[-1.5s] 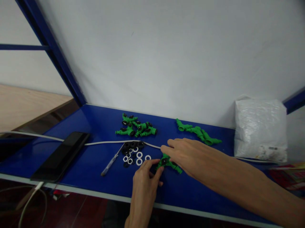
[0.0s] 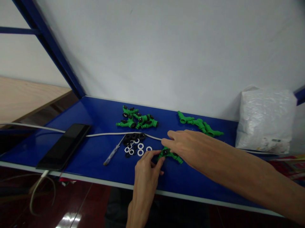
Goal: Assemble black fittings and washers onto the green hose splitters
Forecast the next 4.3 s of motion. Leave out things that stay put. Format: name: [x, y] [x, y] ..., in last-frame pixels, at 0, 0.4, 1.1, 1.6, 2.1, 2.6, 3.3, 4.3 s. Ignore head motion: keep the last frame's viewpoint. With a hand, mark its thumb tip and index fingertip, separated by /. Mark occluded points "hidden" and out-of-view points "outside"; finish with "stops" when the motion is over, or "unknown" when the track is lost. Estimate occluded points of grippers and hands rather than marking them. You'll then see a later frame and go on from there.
green Y-shaped hose splitter: [169, 154] [169, 154] [169, 153] [169, 153] [168, 153] [168, 154] [169, 153] [176, 158]
left hand: [162, 157]/[161, 154] [162, 157]/[162, 154] [162, 157]/[161, 153] [162, 156]/[161, 153] [162, 156]/[162, 152] [162, 157]/[161, 153] [161, 156]/[161, 153] [170, 161]/[172, 155]
right hand: [183, 150]/[166, 149] [180, 148]/[172, 150] [184, 150]/[166, 147] [186, 154]/[172, 156] [174, 147]/[176, 150] [183, 151]/[169, 152] [180, 148]/[180, 150] [175, 160]/[172, 146]

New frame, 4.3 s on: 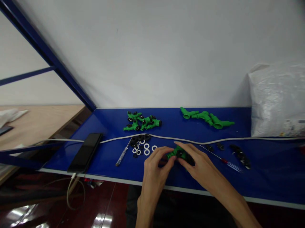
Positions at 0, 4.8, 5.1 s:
green Y-shaped hose splitter: [179, 153] [181, 143] [187, 147]
left hand: [173, 156]/[175, 151] [180, 128]/[182, 131] [176, 144]/[181, 141]
right hand: [179, 156]/[174, 142] [190, 131]/[180, 137] [196, 134]/[186, 140]

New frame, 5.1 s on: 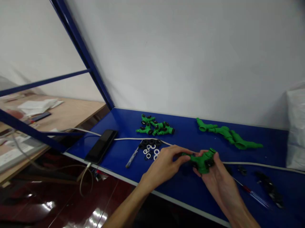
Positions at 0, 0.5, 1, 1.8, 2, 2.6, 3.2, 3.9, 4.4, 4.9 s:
green Y-shaped hose splitter: [201, 161] [191, 172] [188, 170] [191, 160] [192, 158] [189, 156] stops
left hand: [190, 157]/[196, 154] [186, 168]/[188, 158] [146, 161]/[147, 157] [179, 141]/[177, 140] [194, 139]/[194, 140] [189, 141]/[192, 142] [194, 141]/[199, 142] [196, 142]/[197, 146] [198, 142]/[197, 147] [199, 139]/[195, 145]
right hand: [213, 150]/[200, 154] [184, 175]/[182, 159] [183, 167]/[187, 164] [192, 142]/[182, 149] [192, 144]/[182, 148] [188, 145]/[180, 146] [194, 142]/[183, 150] [196, 143]/[182, 149] [197, 140]/[183, 144] [196, 143]/[183, 142]

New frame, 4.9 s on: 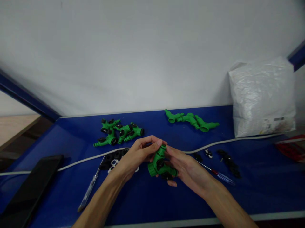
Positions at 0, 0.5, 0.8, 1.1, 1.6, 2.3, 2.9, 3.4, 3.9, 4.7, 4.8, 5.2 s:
green Y-shaped hose splitter: [160, 165] [161, 166] [159, 167] [154, 166] [163, 164] [161, 172] [157, 176] [150, 158] [151, 159] [153, 156] [153, 154] [155, 153]
white washer: [136, 169] [136, 169] [136, 169] [136, 169] [136, 169] [134, 169] [138, 161] [151, 141] [152, 149] [155, 149] [155, 148] [157, 146]
small black O-ring: [164, 145] [165, 147] [163, 147] [156, 146] hidden hidden hidden hidden hidden hidden hidden hidden
left hand: [166, 142]/[164, 148] [163, 143]/[164, 150] [163, 144]/[167, 148] [157, 145]/[158, 147] [161, 176]/[157, 162] [138, 170]/[138, 159] [139, 157]/[138, 158] [151, 139]/[153, 139] [152, 145]/[154, 146] [154, 147]/[157, 147] [154, 146]/[157, 147] [153, 145]/[156, 151]
right hand: [165, 145]/[152, 147] [165, 144]/[152, 149] [165, 144]/[150, 148] [156, 167]/[149, 155] [165, 165]/[166, 145] [159, 178]/[160, 161] [159, 166]/[156, 162] [157, 154]/[152, 148] [158, 154]/[154, 148] [161, 153]/[158, 147] [161, 152]/[158, 146] [163, 151]/[160, 146]

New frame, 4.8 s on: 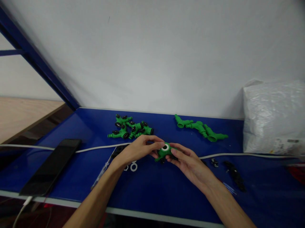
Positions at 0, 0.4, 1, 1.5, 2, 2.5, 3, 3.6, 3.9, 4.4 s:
green Y-shaped hose splitter: [163, 152] [165, 151] [167, 152] [170, 157] [162, 156] [164, 158] [161, 156] stops
white washer: [165, 147] [167, 146] [167, 149] [166, 148] [165, 147] [168, 153] [168, 152] [166, 153] [167, 154] [167, 155]
left hand: [165, 145]/[167, 146] [164, 144]/[166, 150] [166, 146]/[165, 151] [167, 156]/[163, 146] [164, 160]/[157, 150] [167, 163]/[160, 154] [162, 158]/[158, 153] [162, 159]/[153, 160] [164, 161]/[156, 160] [162, 162]/[156, 161]
right hand: [172, 151]/[168, 146] [173, 150]/[170, 146] [170, 151]/[166, 148] [177, 149]/[168, 150] [166, 148]/[160, 150] [165, 152]/[166, 156] [165, 151]/[162, 153] [164, 151]/[157, 148] [165, 153]/[158, 146] [165, 155]/[159, 147]

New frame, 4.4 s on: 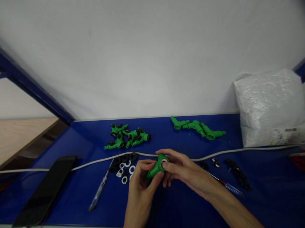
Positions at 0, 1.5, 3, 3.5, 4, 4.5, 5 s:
green Y-shaped hose splitter: [158, 167] [160, 160] [152, 163] [154, 166] [159, 161] [160, 162] [159, 156]
left hand: [160, 171]/[154, 170] [160, 169]/[157, 168] [160, 170]/[141, 154] [162, 172]/[146, 157] [153, 164]/[150, 164] [156, 166]/[152, 162] [158, 167]/[156, 166]
right hand: [161, 164]/[156, 155] [160, 161]/[158, 148] [158, 166]/[154, 154] [158, 169]/[155, 161] [163, 159]/[161, 146] [160, 163]/[157, 150] [163, 159]/[159, 149]

